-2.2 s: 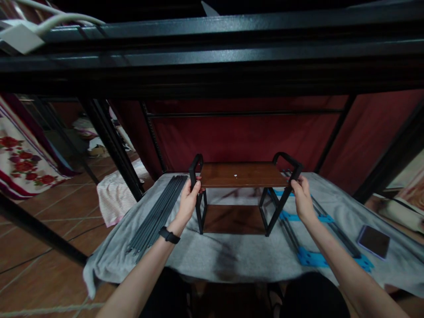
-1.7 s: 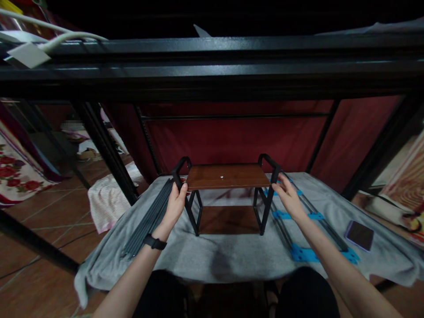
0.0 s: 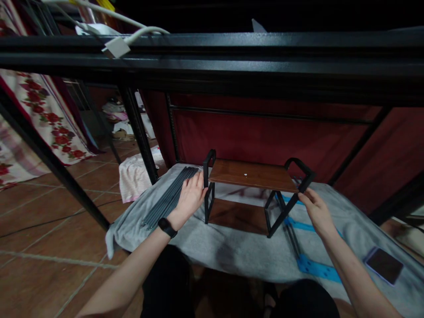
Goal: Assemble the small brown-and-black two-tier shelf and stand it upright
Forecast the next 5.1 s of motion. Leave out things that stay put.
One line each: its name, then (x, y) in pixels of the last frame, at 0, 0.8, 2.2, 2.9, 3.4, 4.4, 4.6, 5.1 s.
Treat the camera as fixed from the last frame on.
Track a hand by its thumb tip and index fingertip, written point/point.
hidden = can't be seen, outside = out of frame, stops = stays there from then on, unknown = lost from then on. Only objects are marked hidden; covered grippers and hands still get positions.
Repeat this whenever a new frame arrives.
left hand: (207, 188)/(205, 173) (209, 183)/(206, 172) (215, 168)/(211, 163) (215, 168)/(211, 163) (216, 168)/(212, 163) (217, 171)/(213, 164) (212, 176)/(209, 167) (202, 183)/(201, 176)
right hand: (298, 193)/(297, 189) (306, 187)/(298, 185) unknown

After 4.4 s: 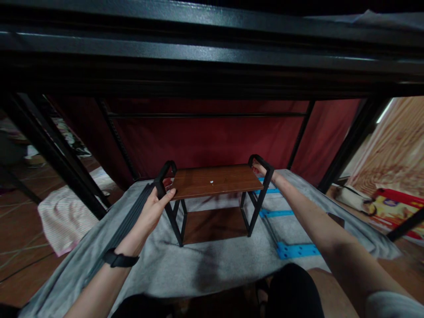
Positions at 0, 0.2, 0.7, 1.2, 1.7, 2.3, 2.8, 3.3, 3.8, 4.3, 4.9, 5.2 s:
left hand: (176, 190)/(172, 180) (171, 196)/(167, 185) (159, 209)/(159, 198) (166, 205)/(163, 196) (163, 203)/(162, 198) (162, 201)/(162, 199) (158, 203)/(160, 200) (153, 194)/(158, 193) (168, 171)/(166, 175) stops
right hand: (250, 163)/(253, 168) (254, 166)/(253, 171) (277, 189)/(270, 188) (271, 191)/(265, 187) (266, 188)/(265, 191) (264, 186)/(264, 191) (263, 186)/(265, 191) (263, 187)/(261, 186) (258, 189)/(256, 186) stops

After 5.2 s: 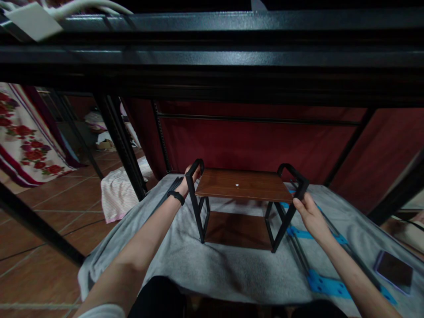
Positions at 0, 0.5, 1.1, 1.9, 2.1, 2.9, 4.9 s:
left hand: (203, 165)/(200, 171) (204, 166)/(202, 169) (188, 194)/(191, 195) (197, 191)/(198, 196) (199, 192)/(199, 198) (201, 190)/(197, 199) (200, 193)/(196, 194)
right hand: (294, 200)/(291, 196) (297, 199)/(294, 196) (294, 201)/(290, 196) (302, 200)/(299, 194) stops

